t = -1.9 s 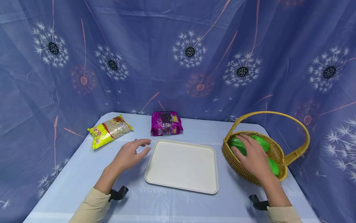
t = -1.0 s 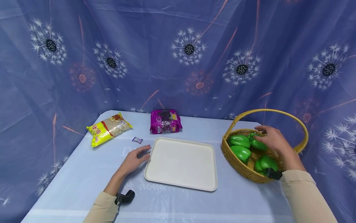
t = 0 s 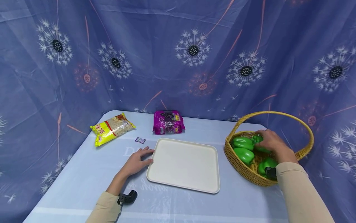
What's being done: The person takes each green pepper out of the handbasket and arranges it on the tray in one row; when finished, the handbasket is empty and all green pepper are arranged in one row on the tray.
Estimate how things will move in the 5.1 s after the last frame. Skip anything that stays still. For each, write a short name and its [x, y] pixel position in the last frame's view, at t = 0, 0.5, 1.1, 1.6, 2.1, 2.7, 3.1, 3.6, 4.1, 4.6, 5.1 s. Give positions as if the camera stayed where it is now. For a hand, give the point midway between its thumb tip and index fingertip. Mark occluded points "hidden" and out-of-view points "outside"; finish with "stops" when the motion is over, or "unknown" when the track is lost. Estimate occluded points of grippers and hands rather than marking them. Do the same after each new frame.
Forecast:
green bell pepper: [260, 142] [260, 143] [261, 143] [262, 141] [261, 139] [262, 137] [258, 136] [246, 134] [231, 133] [217, 133] [205, 135]
right hand: [257, 140] [259, 142] [263, 138] [267, 136] [266, 134] [269, 133] [266, 132] [253, 130] [237, 129] [223, 130] [210, 132]

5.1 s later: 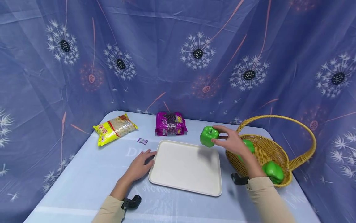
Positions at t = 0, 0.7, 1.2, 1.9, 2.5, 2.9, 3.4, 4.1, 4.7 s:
green bell pepper: [209, 136] [196, 139] [190, 141] [178, 141] [170, 140] [166, 139] stops
right hand: [213, 134] [198, 137] [192, 138] [181, 140] [172, 138] [169, 137] [168, 136] [172, 133] [187, 131]

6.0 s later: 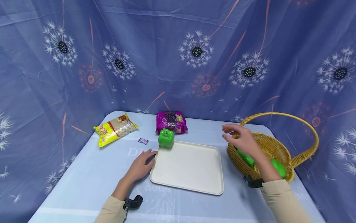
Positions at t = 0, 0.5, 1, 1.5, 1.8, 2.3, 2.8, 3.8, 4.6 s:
right hand: [224, 133] [239, 136] [249, 134] [252, 135] [252, 137] [252, 142] [252, 145] [247, 140] [250, 138]

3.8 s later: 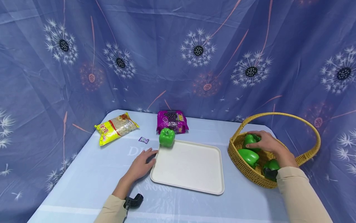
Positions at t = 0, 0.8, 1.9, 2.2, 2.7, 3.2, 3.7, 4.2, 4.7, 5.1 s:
green bell pepper: [251, 142] [251, 142] [252, 140] [253, 138] [253, 139] [247, 141] [236, 141] [225, 141] [216, 141] [208, 142]
right hand: [248, 140] [251, 138] [253, 135] [254, 133] [253, 134] [248, 136] [237, 137] [224, 138] [214, 139] [206, 139]

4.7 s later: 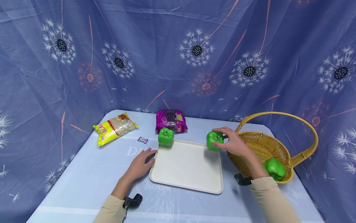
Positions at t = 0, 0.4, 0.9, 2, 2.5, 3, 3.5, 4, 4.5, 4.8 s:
green bell pepper: [215, 141] [207, 141] [200, 141] [186, 140] [182, 140] stops
right hand: [213, 138] [205, 138] [197, 138] [182, 137] [179, 136] [179, 137] [179, 137] [184, 134] [198, 132] [206, 134]

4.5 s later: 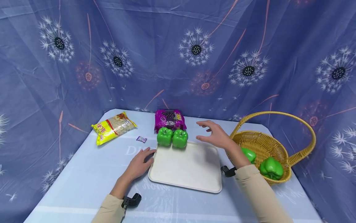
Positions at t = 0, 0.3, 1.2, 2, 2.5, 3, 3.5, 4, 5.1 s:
right hand: [197, 131] [205, 134] [234, 140] [250, 145] [252, 154] [250, 157] [249, 157] [249, 153] [244, 149]

